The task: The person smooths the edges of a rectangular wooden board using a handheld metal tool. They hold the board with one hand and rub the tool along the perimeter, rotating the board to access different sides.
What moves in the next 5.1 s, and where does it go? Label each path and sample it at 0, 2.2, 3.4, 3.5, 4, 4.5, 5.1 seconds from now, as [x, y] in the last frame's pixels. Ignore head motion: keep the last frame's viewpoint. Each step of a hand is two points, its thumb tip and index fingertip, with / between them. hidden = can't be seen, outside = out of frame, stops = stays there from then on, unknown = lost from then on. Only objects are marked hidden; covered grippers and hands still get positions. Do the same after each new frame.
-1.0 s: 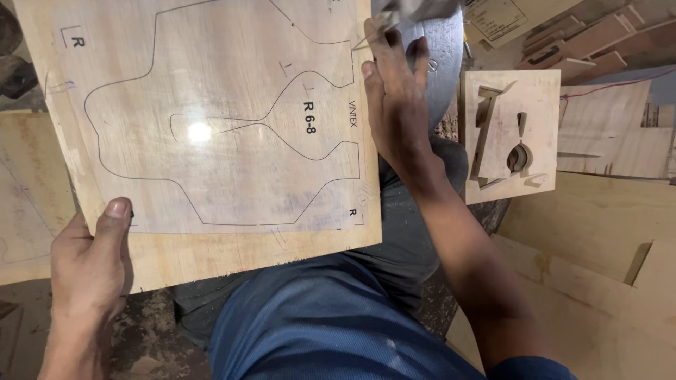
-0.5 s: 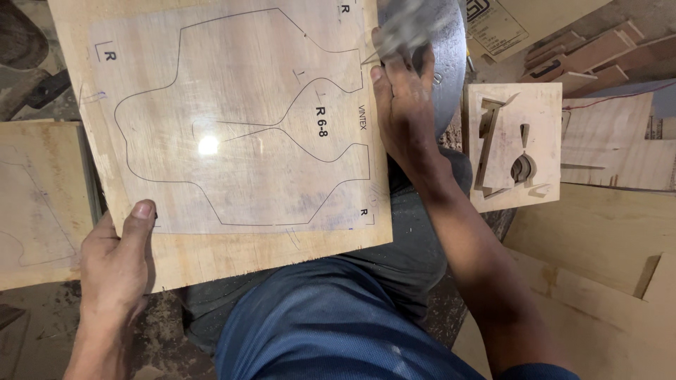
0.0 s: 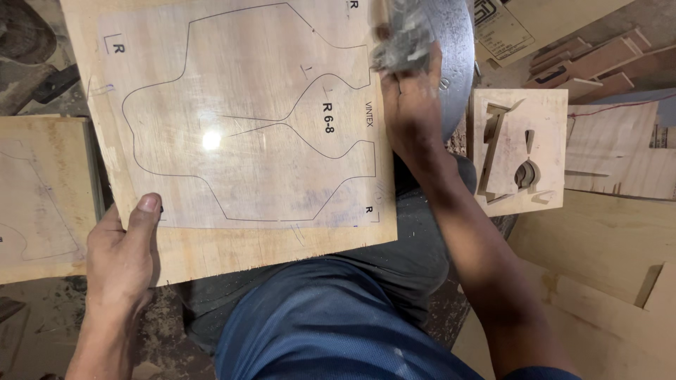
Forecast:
plywood board with R 6-8 template: [257, 122] [349, 162] [366, 172] [364, 173] [371, 169] [376, 168] [387, 162]
left hand: [151, 200]/[157, 198] [335, 26]/outside [335, 41]/outside [337, 37]/outside [331, 43]/outside [299, 39]/[311, 26] [313, 68]/[311, 22]
right hand: [384, 71]/[385, 45] [421, 239]/[457, 209] [454, 245]/[473, 220] [452, 246]/[470, 219] [466, 235]/[481, 209] [466, 230]/[483, 203] [492, 205]/[503, 181]

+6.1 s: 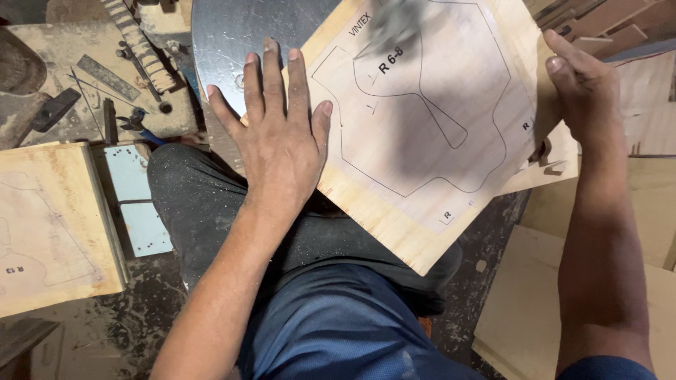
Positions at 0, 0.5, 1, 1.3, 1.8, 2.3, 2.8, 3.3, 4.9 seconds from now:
plywood board with R 6-8 template: [434, 112] [431, 97] [431, 100] [430, 100] [432, 104] [427, 110] [421, 122] [410, 122] [378, 142]
left hand: [327, 106]/[291, 54] [323, 103]/[284, 56] [324, 101]/[285, 51] [324, 99]/[284, 49] [322, 92]/[286, 45] [319, 82]/[290, 33] [317, 72]/[292, 10] [319, 67]/[291, 21] [311, 41]/[285, 3]
right hand: [551, 64]/[553, 40] [555, 23]/[546, 10] [555, 34]/[548, 19] [553, 34]/[546, 21] [556, 48]/[549, 35] [556, 69]/[546, 56] [539, 67]/[540, 45] [466, 4]/[472, 7] [476, 71]/[489, 30]

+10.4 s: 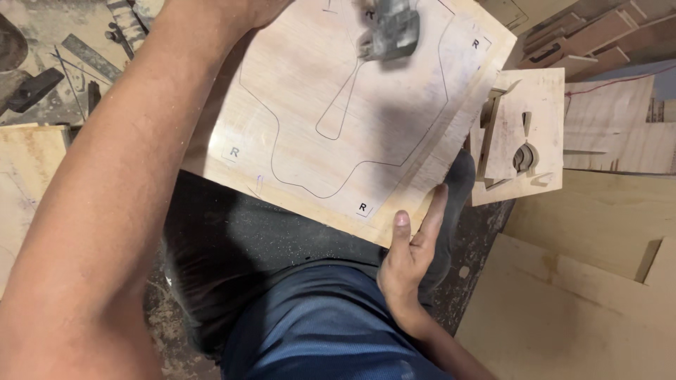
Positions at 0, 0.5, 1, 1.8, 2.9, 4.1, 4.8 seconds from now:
plywood board with R 6-8 template: [349, 88] [361, 86] [366, 83] [367, 77] [366, 68] [372, 52] [376, 47]
right hand: [402, 215]/[440, 188] [445, 185]/[474, 160] [473, 149]/[493, 121] [490, 104]/[498, 78] [489, 92]/[496, 65] [502, 80]/[507, 54] [502, 72]/[507, 50]

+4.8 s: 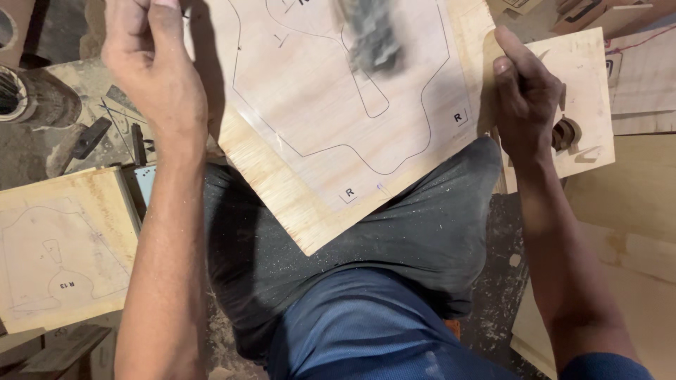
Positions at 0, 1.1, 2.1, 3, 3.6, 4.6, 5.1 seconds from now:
plywood board with R 6-8 template: [355, 65] [348, 60] [350, 48] [344, 40] [353, 36] [365, 31] [386, 44]
left hand: outside/[185, 10] [358, 223]/[318, 159] [352, 215]/[316, 150] [351, 205]/[312, 143] [341, 203]/[311, 135] [343, 142]/[292, 94] [323, 113]/[298, 73]
right hand: [502, 62]/[506, 36] [500, 64]/[501, 37] [503, 54]/[504, 28] [498, 44]/[497, 18] [505, 62]/[507, 32] outside outside

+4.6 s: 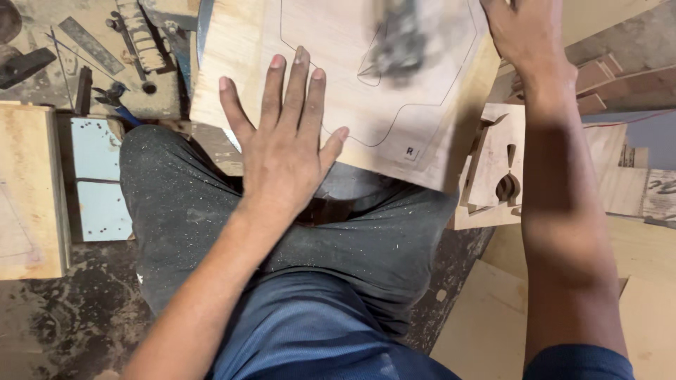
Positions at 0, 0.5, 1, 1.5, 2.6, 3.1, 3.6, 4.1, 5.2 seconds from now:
plywood board with R 6-8 template: [389, 37] [408, 53] [416, 61] [417, 71] [414, 82] [412, 81] [408, 83] [407, 82] [389, 108]
left hand: [348, 131]/[314, 71] [337, 98]/[324, 53] [344, 81]/[342, 34] [345, 63]/outside [342, 52]/[336, 11] [347, 37]/[344, 7] [347, 34]/[343, 8] [336, 125]/[313, 79] [310, 67]/[291, 10]
right hand: outside [507, 40]/[526, 5] [517, 71]/[539, 42] [517, 118]/[529, 89] [496, 161]/[516, 132] [484, 173]/[508, 145] [537, 59]/[539, 41] [507, 9]/[514, 17] [492, 125]/[509, 94]

